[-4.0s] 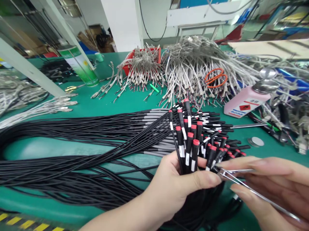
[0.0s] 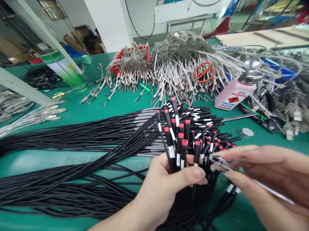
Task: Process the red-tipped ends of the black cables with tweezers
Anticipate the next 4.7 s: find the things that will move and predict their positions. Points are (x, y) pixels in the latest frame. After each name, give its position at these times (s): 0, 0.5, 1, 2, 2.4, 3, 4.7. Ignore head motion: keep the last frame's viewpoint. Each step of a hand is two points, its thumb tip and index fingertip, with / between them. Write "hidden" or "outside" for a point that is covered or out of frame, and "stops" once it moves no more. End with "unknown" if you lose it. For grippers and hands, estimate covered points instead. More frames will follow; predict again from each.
bunch of red-tipped black cables: (178, 149) (178, 146) (171, 143) (175, 146) (164, 148) (164, 146) (175, 148)
metal clipper-style tweezers: (241, 173) (241, 150) (218, 156) (220, 157) (220, 162) (225, 162) hidden
left hand: (211, 169)/(201, 165) (197, 158)/(197, 158) (187, 152)/(187, 159) (206, 169)/(196, 167) (186, 153)/(188, 159) (193, 158)/(188, 161) (200, 165)/(205, 179)
right hand: (226, 172)/(239, 150) (230, 144)/(216, 152) (220, 152)/(216, 131) (202, 156)/(192, 161) (199, 164)/(205, 184) (208, 165)/(201, 167) unknown

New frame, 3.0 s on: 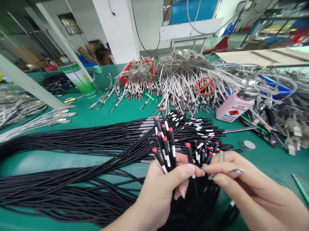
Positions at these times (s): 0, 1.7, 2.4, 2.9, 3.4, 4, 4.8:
bunch of red-tipped black cables: (169, 153) (179, 155) (178, 157) (179, 160) (184, 156) (173, 159) (174, 156)
metal clipper-style tweezers: (226, 171) hidden hidden (234, 189) (233, 171) (217, 176) (226, 170)
left hand: (196, 165)/(192, 168) (203, 172)/(208, 186) (210, 187)/(196, 181) (214, 189)/(200, 179) (199, 170)/(201, 167) (196, 165)/(199, 171) (201, 172)/(203, 171)

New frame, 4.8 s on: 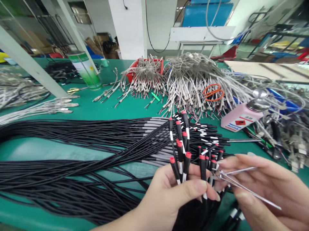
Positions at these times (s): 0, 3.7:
bunch of red-tipped black cables: (182, 160) (191, 166)
metal clipper-style tweezers: (237, 181) (243, 173)
left hand: (212, 181)/(214, 180) (226, 197)/(212, 188)
right hand: (235, 189)/(239, 158) (227, 176)/(216, 168)

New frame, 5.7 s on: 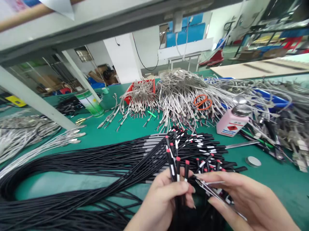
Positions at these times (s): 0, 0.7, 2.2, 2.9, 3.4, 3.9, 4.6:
bunch of red-tipped black cables: (175, 172) (163, 162) (165, 167) (179, 177) stops
metal clipper-style tweezers: hidden (252, 199) (237, 176) (218, 191) (217, 197) (217, 196) (215, 196)
left hand: (191, 183)/(191, 175) (164, 155)/(169, 153) (175, 164)/(176, 162) (204, 198)/(196, 186) (206, 197)/(196, 183) (210, 203)/(197, 181) (211, 204)/(197, 184)

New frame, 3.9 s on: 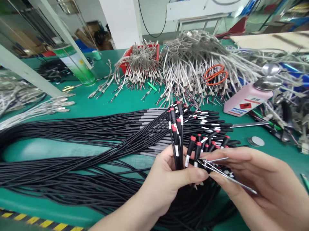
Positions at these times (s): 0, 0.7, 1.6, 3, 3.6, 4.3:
bunch of red-tipped black cables: (180, 151) (179, 151) (176, 152) (180, 153) (189, 157) (192, 158)
metal clipper-style tweezers: (223, 172) (220, 172) (231, 167) (224, 170) (225, 155) (232, 152)
left hand: (216, 179)/(200, 155) (216, 180)/(199, 158) (214, 175)/(196, 162) (209, 169)/(200, 160) (222, 187)/(204, 172) (221, 180)/(210, 177)
right hand: (214, 176)/(220, 158) (214, 175)/(220, 154) (222, 170)/(238, 154) (214, 171)/(223, 162) (213, 155)/(200, 149) (218, 149)/(206, 154)

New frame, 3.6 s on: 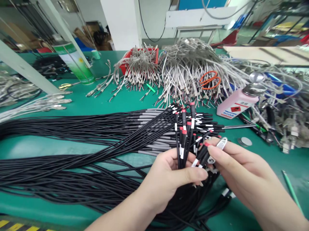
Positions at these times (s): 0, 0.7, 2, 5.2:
metal clipper-style tweezers: (217, 150) (223, 148) hidden (226, 170)
left hand: (215, 177)/(199, 165) (213, 172)/(204, 170) unknown
right hand: (207, 150)/(196, 146) (211, 145)/(200, 150) unknown

